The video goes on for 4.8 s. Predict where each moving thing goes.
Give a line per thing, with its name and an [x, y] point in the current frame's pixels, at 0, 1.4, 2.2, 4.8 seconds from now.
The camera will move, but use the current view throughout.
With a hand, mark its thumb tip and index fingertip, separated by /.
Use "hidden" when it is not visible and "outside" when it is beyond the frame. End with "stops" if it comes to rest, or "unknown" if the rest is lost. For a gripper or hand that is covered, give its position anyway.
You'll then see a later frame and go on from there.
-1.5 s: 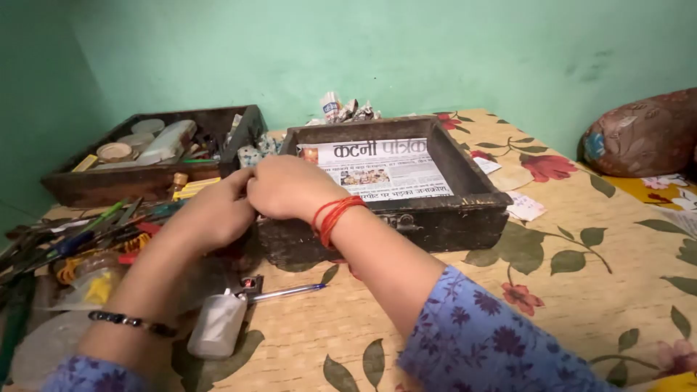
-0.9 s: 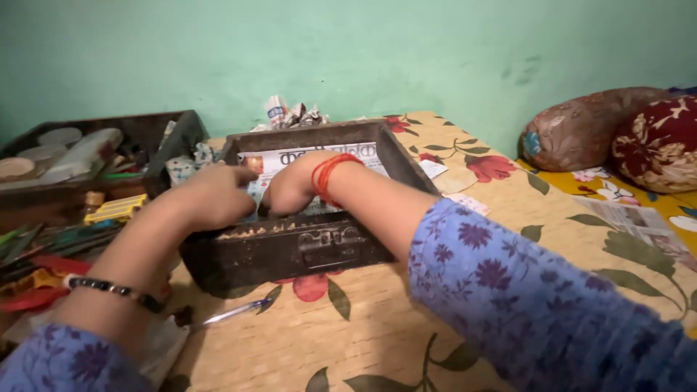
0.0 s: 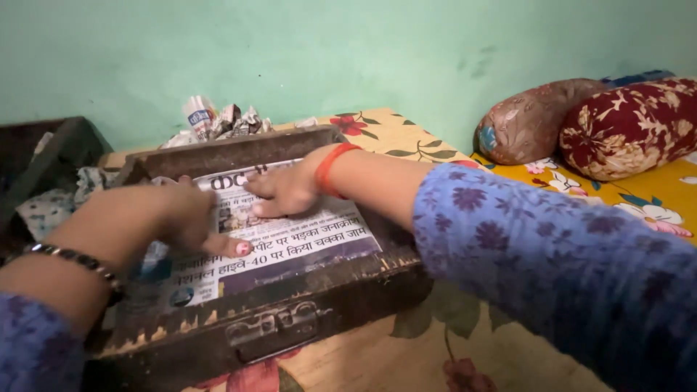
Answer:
left hand: [247, 259]/[208, 205] [156, 305]/[232, 217] outside outside
right hand: [250, 212]/[244, 185] [354, 254]/[290, 200] outside/[8, 291] outside

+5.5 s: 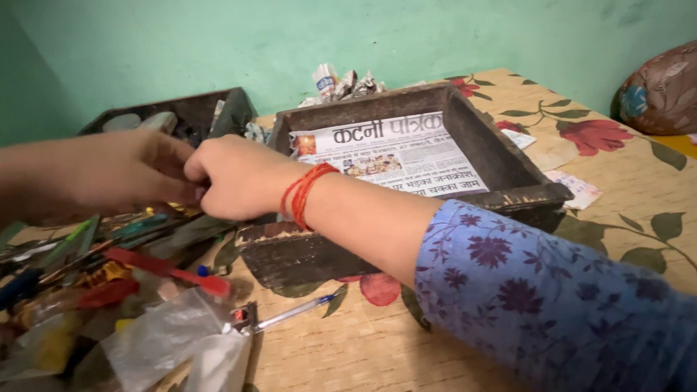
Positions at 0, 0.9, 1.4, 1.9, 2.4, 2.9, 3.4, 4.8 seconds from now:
round translucent grey plastic container: hidden hidden outside outside outside outside outside [36, 263]
round plastic container with brownish lid: hidden hidden [112, 356] [93, 367] [73, 379] [67, 336] [74, 291] [88, 215]
left hand: [197, 199]/[200, 194] [196, 222]/[198, 207] [78, 297]/[91, 271] outside outside outside outside [88, 279]/[62, 193]
right hand: [209, 195]/[204, 193] [208, 215]/[205, 214] [103, 307]/[101, 275] outside outside/[39, 357] outside/[42, 320] outside/[29, 264] [83, 263]/[62, 185]

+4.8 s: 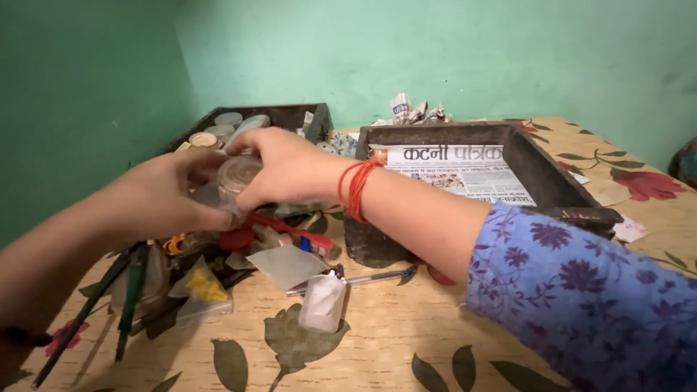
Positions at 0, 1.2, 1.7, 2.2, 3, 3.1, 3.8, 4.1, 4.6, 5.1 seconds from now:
round translucent grey plastic container: [213, 201] [451, 148] [464, 156] [487, 146] stops
round plastic container with brownish lid: [240, 177] [459, 140] [462, 160] [460, 130] [446, 126] [446, 125] [454, 117] [471, 123] [480, 131] [479, 132]
left hand: [238, 221]/[223, 160] [435, 176]/[426, 135] [441, 184]/[432, 154] [477, 160]/[461, 123] [452, 135]/[449, 119] [454, 136]/[451, 122] [448, 127]/[452, 107] [456, 138]/[461, 117] [460, 134]/[466, 133] [478, 132]/[473, 125]
right hand: [241, 208]/[231, 153] [467, 161]/[471, 138] [472, 171]/[465, 151] [464, 140]/[477, 123] [475, 133]/[467, 118] [477, 131]/[471, 120] [468, 133]/[458, 101] [477, 132]/[478, 104] [484, 136]/[485, 116] [484, 139]/[485, 116]

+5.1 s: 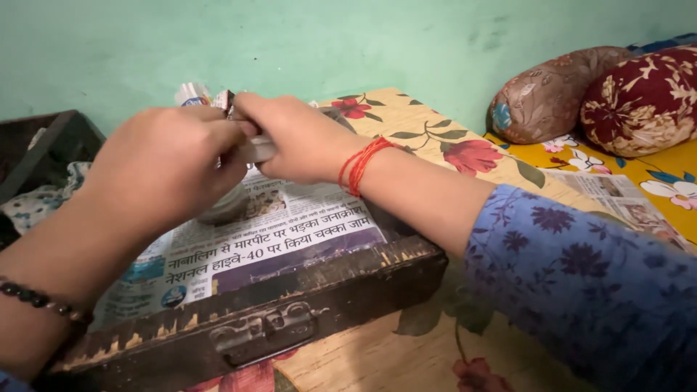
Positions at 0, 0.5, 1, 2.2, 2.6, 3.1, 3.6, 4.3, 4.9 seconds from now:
round plastic container with brownish lid: [256, 148] [235, 147] [229, 165] [222, 173] [235, 185] [237, 184] [220, 165] [227, 143] [231, 140]
left hand: [239, 156]/[231, 147] [231, 181]/[245, 141] [219, 186]/[229, 150] [209, 208]/[218, 124] [215, 179]/[233, 131] [213, 190]/[234, 136] [190, 141]/[222, 134] [219, 151]/[219, 121] [221, 135]/[234, 131]
right hand: [262, 159]/[249, 128] [235, 172]/[204, 112] [239, 190]/[187, 152] [234, 186]/[187, 94] [236, 165]/[208, 95] [225, 161]/[210, 90] [238, 164]/[196, 109] [231, 145]/[222, 108] [227, 130]/[209, 106]

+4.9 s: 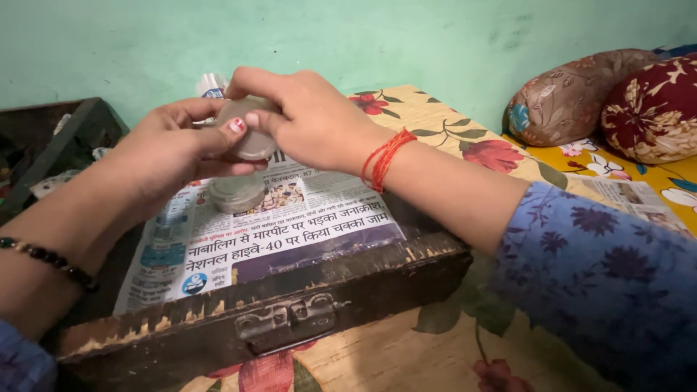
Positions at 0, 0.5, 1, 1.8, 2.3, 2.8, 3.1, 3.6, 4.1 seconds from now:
round translucent grey plastic container: [236, 192] [241, 184] [210, 173] [214, 178] [214, 174] [220, 174] [208, 179] [190, 186] [190, 186]
round plastic container with brownish lid: [249, 128] [271, 156] [255, 175] [249, 174] [249, 171] [251, 169] [250, 169] [243, 176] [243, 176]
left hand: [239, 123]/[252, 120] [253, 214]/[242, 167] [193, 194]/[190, 179] [195, 191]/[196, 175] [201, 185]/[208, 176] [220, 187]/[231, 171] [212, 185]/[226, 171] [199, 167]/[194, 151] outside
right hand: [246, 118]/[230, 93] [280, 162]/[252, 137] [265, 197]/[245, 169] [269, 172]/[257, 171] [273, 182]/[260, 167] [270, 181]/[264, 170] [272, 177]/[260, 167] [219, 166]/[222, 145] outside

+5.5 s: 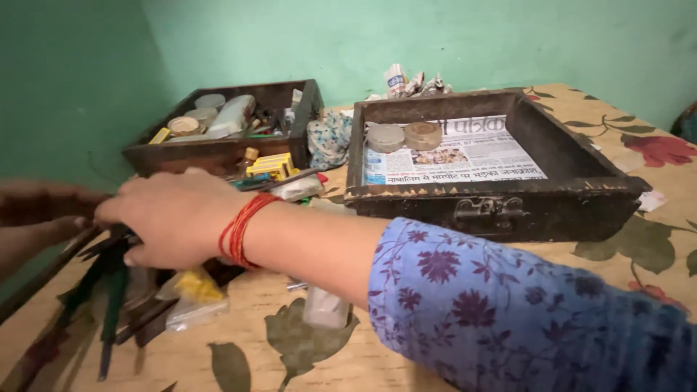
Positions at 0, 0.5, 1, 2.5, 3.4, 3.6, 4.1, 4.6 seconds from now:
rusty metal tongs with tangled wire pieces: hidden [104, 215] [104, 215] [57, 258] [68, 103] [116, 78] [131, 31] outside
right hand: [133, 264]/[108, 224] [78, 323]/[33, 296] [87, 328]/[55, 323] [99, 326]/[72, 308] [122, 166]/[134, 106] [126, 103]/[179, 48] [169, 97]/[186, 63] [162, 82]/[166, 44]

